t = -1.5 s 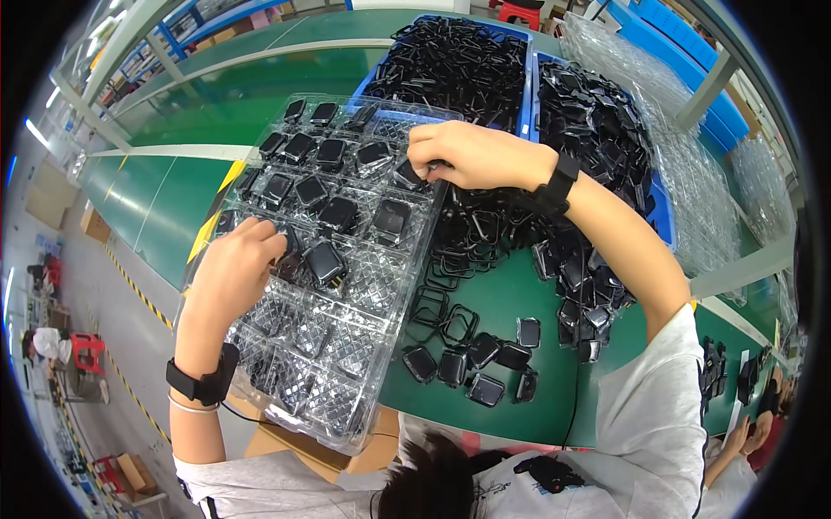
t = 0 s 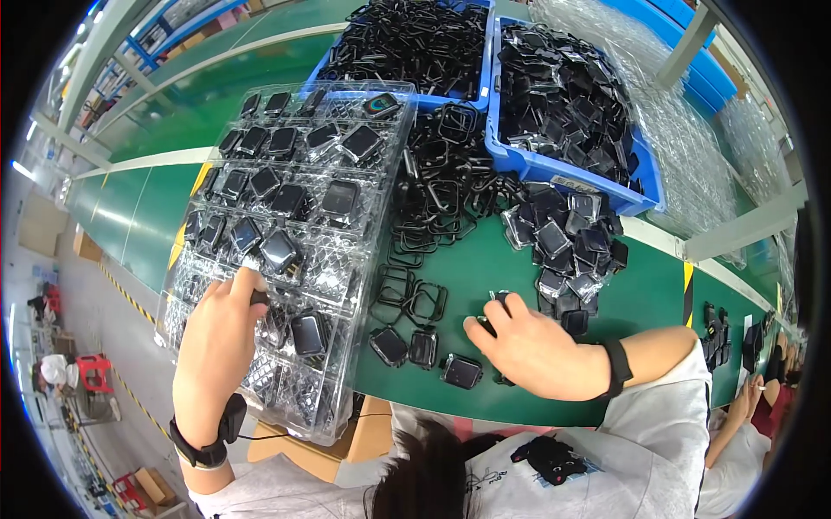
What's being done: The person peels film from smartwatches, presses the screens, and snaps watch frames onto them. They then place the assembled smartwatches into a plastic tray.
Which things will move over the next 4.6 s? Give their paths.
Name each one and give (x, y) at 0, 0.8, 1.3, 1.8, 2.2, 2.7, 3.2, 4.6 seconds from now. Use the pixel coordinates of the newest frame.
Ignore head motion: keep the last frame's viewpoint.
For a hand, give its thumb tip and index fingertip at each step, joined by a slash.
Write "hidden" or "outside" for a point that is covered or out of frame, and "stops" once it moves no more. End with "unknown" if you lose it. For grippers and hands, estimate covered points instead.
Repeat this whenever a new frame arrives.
bunch of smartwatches, one with a blue screen: (491, 330) (490, 345) (506, 392) (458, 366) (465, 369) (473, 272) (344, 91) (182, 271)
bunch of black smartwatches: (423, 348) (423, 348) (423, 348) (417, 347) (417, 356) (423, 364) (270, 398) (179, 336)
left hand: (248, 308)/(247, 287) (284, 254)/(275, 204) (304, 297)/(309, 204) (425, 368)/(426, 332) (438, 364)/(426, 335) (443, 371)/(425, 348) (298, 414)/(256, 392) (227, 349)/(218, 314)
right hand: (496, 351)/(473, 318) (502, 370)/(478, 339) (512, 423)/(493, 399) (466, 386)/(444, 369) (477, 385)/(453, 369) (488, 301)/(448, 291) (362, 101)/(329, 101) (199, 271)/(175, 264)

